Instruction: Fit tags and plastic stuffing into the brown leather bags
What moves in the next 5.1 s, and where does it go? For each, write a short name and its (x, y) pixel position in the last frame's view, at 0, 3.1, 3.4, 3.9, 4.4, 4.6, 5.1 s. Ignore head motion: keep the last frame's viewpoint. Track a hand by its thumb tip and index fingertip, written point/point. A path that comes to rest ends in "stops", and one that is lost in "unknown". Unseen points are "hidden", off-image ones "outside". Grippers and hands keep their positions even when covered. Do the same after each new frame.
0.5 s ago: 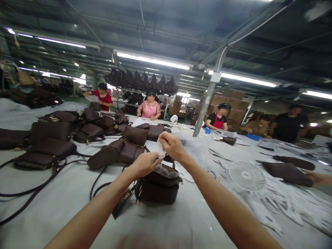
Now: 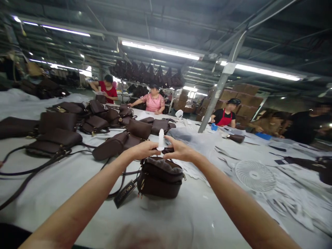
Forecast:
brown leather bag: (160, 178) (171, 177) (173, 177) (176, 182) (175, 180) (175, 180) (173, 178)
left hand: (161, 154)/(160, 155) (163, 183)/(160, 182) (170, 184)/(164, 181) (178, 181)/(185, 176) (182, 172)/(182, 173) (182, 171)/(183, 171) (177, 176)/(181, 174)
right hand: (165, 157)/(162, 140) (162, 172)/(161, 171) (191, 175)/(186, 168) (175, 165)/(179, 166) (184, 167)/(184, 164) (186, 171)/(183, 171) (183, 169)/(182, 169)

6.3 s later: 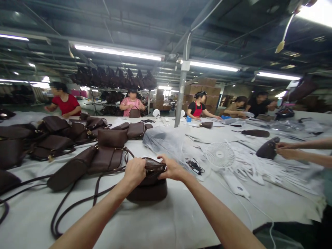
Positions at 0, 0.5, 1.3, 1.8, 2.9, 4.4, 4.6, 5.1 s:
brown leather bag: (147, 181) (147, 187) (145, 167) (140, 177) (159, 208) (161, 211) (160, 210) (157, 210)
left hand: (143, 169)/(145, 169) (137, 170)/(135, 171) (159, 181)/(163, 177) unknown
right hand: (160, 180)/(157, 159) (164, 185)/(166, 179) (164, 180)/(162, 172) (159, 187)/(161, 185) (181, 196)/(179, 186) (188, 185)/(182, 184) (184, 191)/(179, 189) (167, 188)/(161, 183)

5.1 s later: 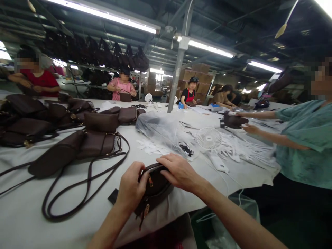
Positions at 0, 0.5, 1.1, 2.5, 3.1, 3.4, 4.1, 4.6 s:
brown leather bag: (155, 188) (151, 190) (164, 186) (166, 176) (170, 179) (168, 178) (163, 178) (158, 182)
left hand: (143, 173)/(144, 173) (151, 188)/(149, 177) (161, 197)/(167, 192) (170, 179)/(174, 178) (169, 181)/(174, 181) (161, 176)/(165, 177) (158, 179)/(158, 165) (155, 190)/(159, 170)
right hand: (164, 169)/(158, 165) (160, 166)/(158, 170) (169, 179)/(166, 174) (174, 177)/(180, 177) (176, 172)/(171, 174) (169, 165)/(167, 167) (161, 169)/(163, 169) (159, 175)/(161, 176)

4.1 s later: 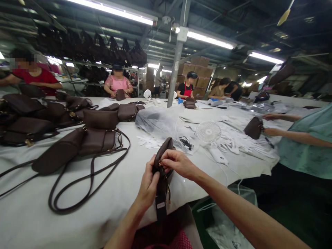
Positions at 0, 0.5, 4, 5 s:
brown leather bag: (163, 169) (159, 173) outside hidden
brown leather bag with long strap: (60, 151) (60, 151) (109, 152) (153, 164)
left hand: (158, 171)/(159, 158) (155, 181)/(159, 162) (118, 166)/(122, 171) unknown
right hand: (161, 161)/(163, 161) (159, 167)/(161, 167) (154, 160)/(150, 151) (189, 149)/(184, 148)

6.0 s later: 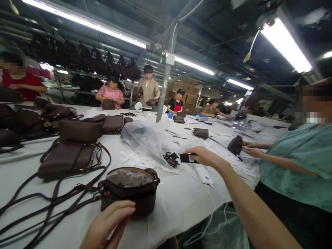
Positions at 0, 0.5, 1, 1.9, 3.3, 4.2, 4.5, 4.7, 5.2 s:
black hang tag with string: (187, 158) (197, 145) (221, 160) (224, 173) hidden outside hidden hidden hidden
black hang tag with string: hidden hidden (159, 186) (174, 188) stops
black hang tag with string: hidden hidden (166, 177) (158, 160) hidden hidden hidden hidden hidden
right hand: (191, 157)/(182, 157) (205, 148)/(194, 143) (228, 163)/(219, 160) (223, 170)/(218, 167) outside/(134, 225) outside (112, 209)/(111, 213) (120, 197)/(120, 202) (121, 194)/(121, 201)

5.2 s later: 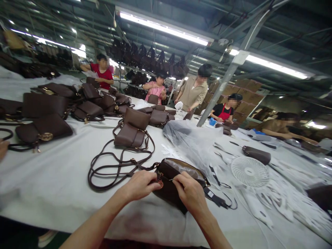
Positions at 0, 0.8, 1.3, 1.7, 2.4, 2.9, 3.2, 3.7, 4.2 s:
brown leather bag with long strap: (179, 182) (180, 186) (181, 189) (177, 190) (179, 188) (183, 175) (182, 176) (179, 177) (178, 187)
black hang tag with string: hidden hidden (172, 187) (166, 179) (168, 179) (166, 178) (165, 179) (166, 177) (168, 183)
left hand: (159, 185)/(155, 188) (159, 172)/(164, 166) (161, 173)/(165, 167) (161, 173)/(164, 169) (161, 172)/(165, 168) (162, 165)/(162, 170) (156, 164)/(156, 170) (153, 157)/(152, 160) (159, 162)/(157, 161)
right hand: (175, 179)/(174, 185) (160, 169)/(160, 173) (164, 158)/(164, 161) (162, 159)/(162, 160) (162, 160)/(163, 160) (160, 163)/(159, 163) (158, 164)/(157, 161) (157, 162)/(154, 163) (160, 160)/(159, 164)

